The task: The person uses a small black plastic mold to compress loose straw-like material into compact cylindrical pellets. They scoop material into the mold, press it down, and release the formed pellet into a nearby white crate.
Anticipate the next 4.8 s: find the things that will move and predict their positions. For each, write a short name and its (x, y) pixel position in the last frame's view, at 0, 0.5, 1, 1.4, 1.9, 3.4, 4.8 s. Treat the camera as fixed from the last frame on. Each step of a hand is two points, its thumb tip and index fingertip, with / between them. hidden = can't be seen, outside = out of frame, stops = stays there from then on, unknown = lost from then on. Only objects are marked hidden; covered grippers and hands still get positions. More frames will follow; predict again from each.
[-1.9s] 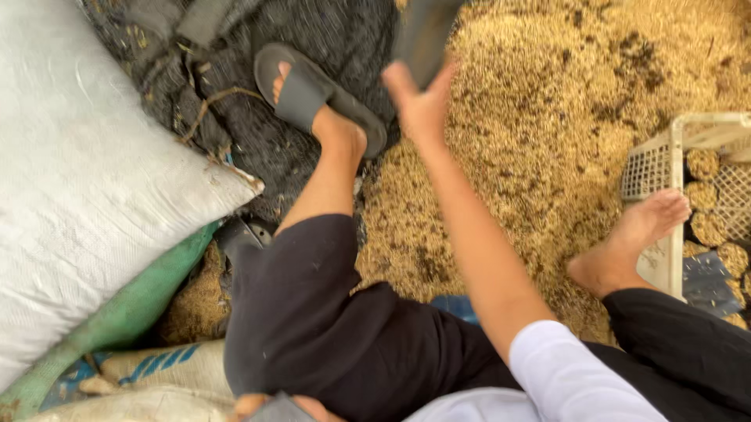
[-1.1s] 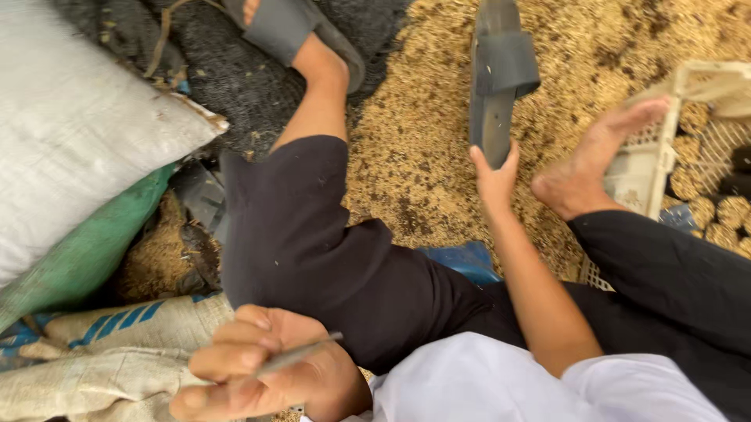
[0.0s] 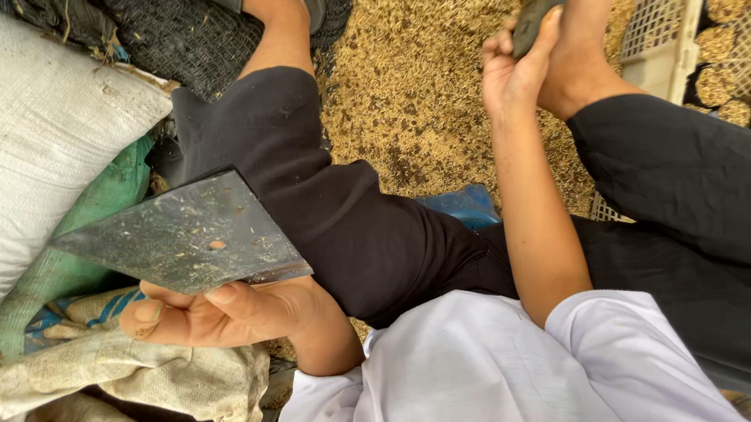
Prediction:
small black plastic planting bag: (191, 236) (206, 209) (272, 173) (284, 182) (340, 169) (477, 135) (476, 15)
dark gray slide sandal: (534, 21) (603, 56) (683, 96) stops
left hand: (211, 279)/(157, 293) (214, 258)/(161, 264) (245, 238)/(200, 250) (263, 227)/(226, 246) (319, 215)/(281, 214) (407, 178)/(382, 177) (468, 18)/(461, 18)
right hand: (554, 19)/(524, 6) (543, 28)/(533, 16) (565, 76)/(564, 65) (506, 79)/(511, 67) (392, 202)/(395, 174) (676, 176)/(677, 98) (464, 36)/(480, 36)

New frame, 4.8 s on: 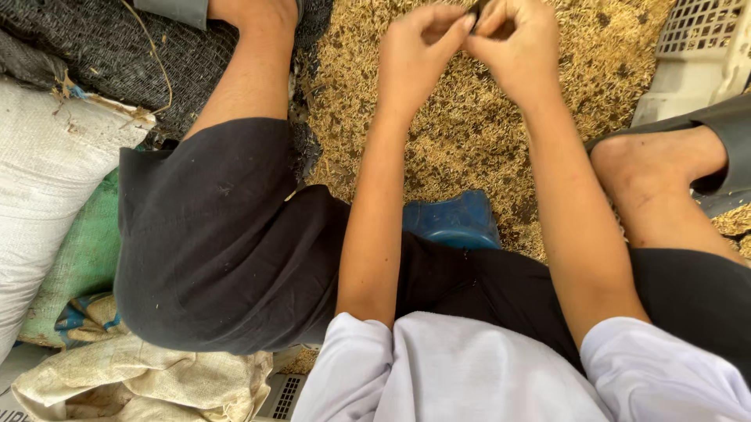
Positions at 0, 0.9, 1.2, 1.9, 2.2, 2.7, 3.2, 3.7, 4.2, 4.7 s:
small black plastic planting bag: (475, 12) (422, 22) (440, 46) (459, 41) (452, 30) (411, 38) (386, 45) (359, 33) (338, 38) (344, 35)
left hand: (464, 18)/(458, 15) (444, 34)/(431, 34) (441, 46)/(427, 47) (451, 41)/(444, 23) (456, 54)/(432, 3) (399, 71)/(390, 45) (377, 75)/(363, 51) (347, 55)/(330, 36) (333, 44)/(319, 27) (336, 40)/(328, 30)
right hand: (461, 35)/(480, 37) (444, 44)/(446, 26) unknown

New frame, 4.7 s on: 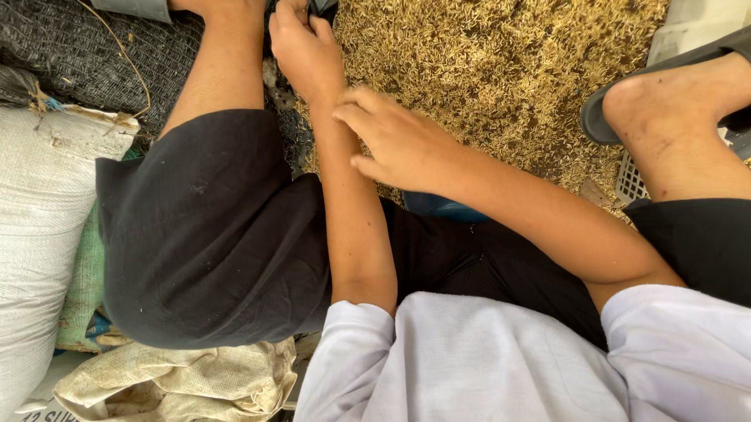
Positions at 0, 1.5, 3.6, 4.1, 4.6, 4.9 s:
small black plastic planting bag: (320, 8) hidden outside outside outside outside
left hand: (313, 15)/(303, 5) outside/(367, 12) outside outside outside outside
right hand: (360, 165)/(342, 124) (421, 26)/(425, 21) unknown

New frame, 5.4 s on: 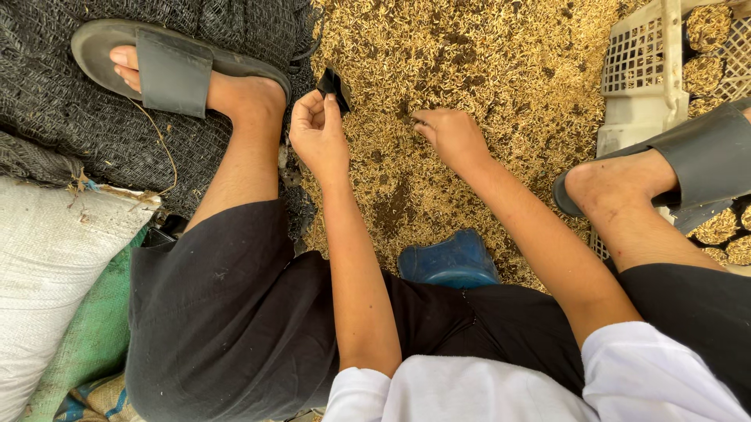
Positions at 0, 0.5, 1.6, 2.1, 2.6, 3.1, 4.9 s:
small black plastic planting bag: (334, 89) (334, 90) (333, 95) (338, 93) (395, 112) (414, 147) (401, 91)
left hand: (330, 96)/(327, 92) (329, 97)/(326, 93) (327, 100)/(324, 96) (330, 102)/(327, 97) (398, 128)/(394, 121) (405, 153)/(404, 144) (377, 111)/(377, 94)
right hand: (411, 129)/(415, 115) (411, 144)/(421, 128) (405, 139)/(415, 142) (396, 193)/(368, 173) (249, 257)/(233, 236) (427, 85)/(431, 80) (432, 83)/(441, 55)

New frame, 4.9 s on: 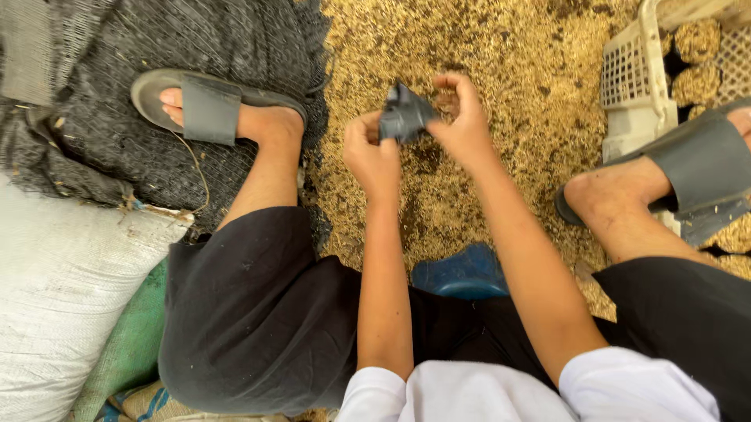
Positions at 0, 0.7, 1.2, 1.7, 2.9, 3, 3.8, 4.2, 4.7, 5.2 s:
small black plastic planting bag: (405, 115) (405, 112) (403, 112) (430, 97) (420, 129) (419, 126) (430, 121) (429, 130) (426, 137) (420, 130)
left hand: (385, 133)/(384, 118) (391, 123)/(384, 106) (388, 124)/(393, 113) (418, 121)/(413, 104) (402, 131)/(399, 111) (399, 128)/(398, 112) (417, 132)/(410, 111) (405, 142)/(405, 128) (410, 139)/(410, 121) (402, 124)/(399, 106)

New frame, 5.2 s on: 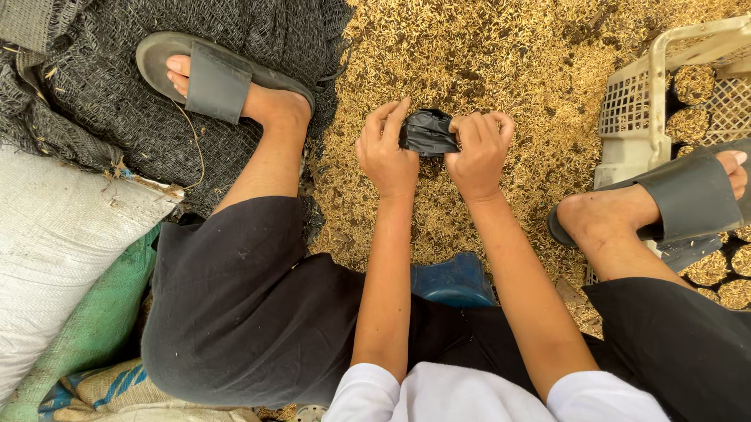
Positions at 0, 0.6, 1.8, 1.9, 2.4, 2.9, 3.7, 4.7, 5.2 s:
small black plastic planting bag: (428, 134) (437, 135) (379, 125) (380, 125) (383, 124) (378, 125) (361, 120) (376, 112) (435, 128)
left hand: (411, 126)/(411, 108) (420, 142)/(404, 127) (363, 139)/(359, 117) (363, 139)/(360, 117) (366, 137)/(362, 115) (363, 136)/(357, 115) (350, 136)/(339, 118) (365, 131)/(353, 108) (420, 148)/(422, 115)
right hand: (454, 130)/(454, 125) (458, 130)/(457, 115) (470, 90)/(459, 67) (465, 88)/(451, 68) (498, 78)/(494, 72) (475, 122)/(495, 104) unknown

